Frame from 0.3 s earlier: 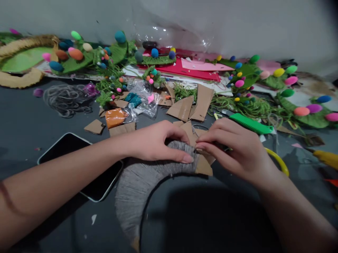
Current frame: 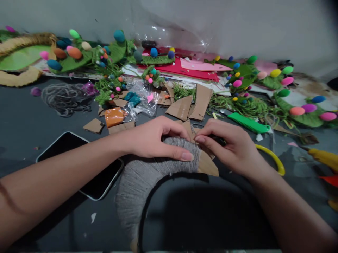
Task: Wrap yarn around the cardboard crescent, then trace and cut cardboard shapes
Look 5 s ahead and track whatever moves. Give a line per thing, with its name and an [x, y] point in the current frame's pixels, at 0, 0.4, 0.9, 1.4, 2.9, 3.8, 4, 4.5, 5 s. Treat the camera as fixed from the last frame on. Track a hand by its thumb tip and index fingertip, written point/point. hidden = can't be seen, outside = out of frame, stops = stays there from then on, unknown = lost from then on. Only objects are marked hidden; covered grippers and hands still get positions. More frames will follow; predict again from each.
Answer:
cardboard crescent wrapped in grey yarn: [146, 174] [154, 158] [141, 169] [154, 153] [149, 161] [151, 161] [155, 150] [147, 164] [145, 166]
left hand: [193, 160]/[192, 151] [189, 128]/[184, 124] [189, 153]/[186, 149] [187, 123]/[183, 121] [189, 138]/[183, 135] [189, 140]/[188, 134] [188, 120]/[182, 119] [190, 140]/[182, 138] [189, 148]/[186, 141]
right hand: [197, 140]/[198, 144] [191, 144]/[187, 151] [196, 144]/[196, 145] [197, 139]/[192, 143] [195, 142]/[196, 142] [193, 132]/[198, 143] [194, 133]/[191, 136] [198, 138]/[199, 142] [192, 131]/[201, 144]

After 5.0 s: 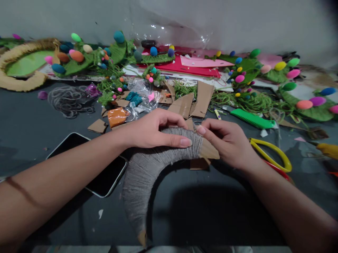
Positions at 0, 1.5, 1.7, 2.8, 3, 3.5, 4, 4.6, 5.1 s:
cardboard crescent wrapped in grey yarn: [148, 164] [145, 168] [145, 169] [149, 162] [143, 168] [152, 155] [156, 155] [149, 164] [151, 161]
left hand: [191, 145]/[188, 138] [192, 152]/[188, 145] [189, 154]/[189, 147] [192, 140]/[184, 139] [190, 150]/[186, 145] [190, 127]/[184, 126] [189, 126]/[181, 127] [194, 146]/[185, 143] [192, 132]/[181, 135]
right hand: [193, 128]/[203, 142] [195, 144]/[204, 146] [195, 142]/[206, 147] [198, 139]/[200, 140] [198, 139]/[202, 142] [201, 131]/[198, 137] [199, 139]/[196, 140] [195, 145]/[203, 145] [196, 157]/[204, 157]

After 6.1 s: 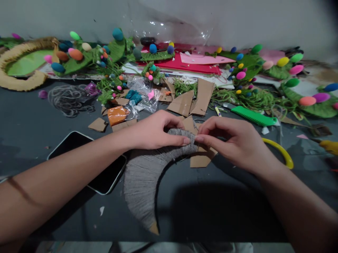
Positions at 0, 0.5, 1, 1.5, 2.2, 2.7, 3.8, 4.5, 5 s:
cardboard crescent wrapped in grey yarn: [148, 163] [148, 163] [146, 164] [149, 162] [145, 174] [148, 174] [150, 171] stops
yellow hot glue gun: [330, 148] [330, 148] [330, 148] [330, 148] [330, 148] [330, 148] [330, 148] [330, 148] [323, 147]
left hand: [193, 141]/[184, 140] [193, 136]/[183, 138] [194, 140]/[183, 141] [195, 143]/[187, 139] [209, 147]/[207, 130] [199, 133]/[192, 134] [198, 135]/[192, 139] [199, 137]/[192, 140] [199, 136]/[197, 137]
right hand: [195, 141]/[201, 140] [197, 141]/[207, 144] [194, 139]/[204, 142] [195, 133]/[208, 139] [208, 115]/[210, 131] [206, 123]/[204, 126] [201, 126]/[200, 130] unknown

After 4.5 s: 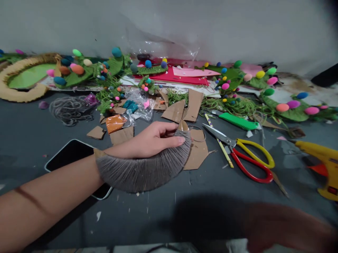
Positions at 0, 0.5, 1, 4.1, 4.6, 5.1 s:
yellow hot glue gun: [325, 160] [297, 152] [276, 145] [293, 147] stops

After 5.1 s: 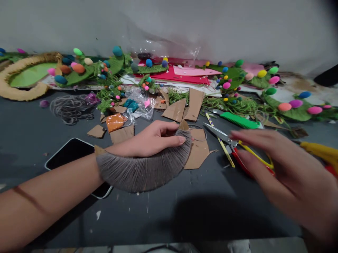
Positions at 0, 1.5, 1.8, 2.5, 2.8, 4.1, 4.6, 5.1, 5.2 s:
right hand: [229, 146]/[217, 130] [192, 133]/[192, 135] [192, 134]/[191, 136] [191, 130]/[187, 132] [190, 132]/[187, 132] [189, 134]/[189, 136] [188, 132]/[191, 139] [190, 132]/[190, 138] [189, 133]/[189, 137]

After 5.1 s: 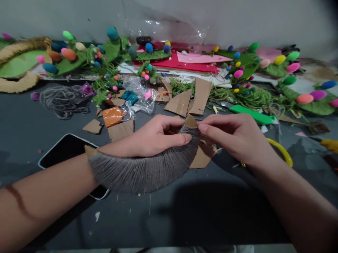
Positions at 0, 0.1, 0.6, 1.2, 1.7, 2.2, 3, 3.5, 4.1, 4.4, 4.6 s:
left hand: [195, 138]/[199, 136] [195, 138]/[199, 136] [195, 138]/[197, 138] [195, 138]/[196, 137] [194, 138]/[196, 137] [194, 138]/[195, 138] [194, 137]/[194, 138] [194, 137]/[187, 142] stops
right hand: [197, 128]/[197, 135] [196, 129]/[195, 133] [197, 128]/[197, 135] [197, 130]/[197, 135] [197, 128]/[196, 134] [197, 128]/[196, 135] [203, 133]/[194, 127] [200, 138]/[193, 134] [207, 133]/[196, 125] [204, 138]/[191, 129] [204, 138]/[192, 131]

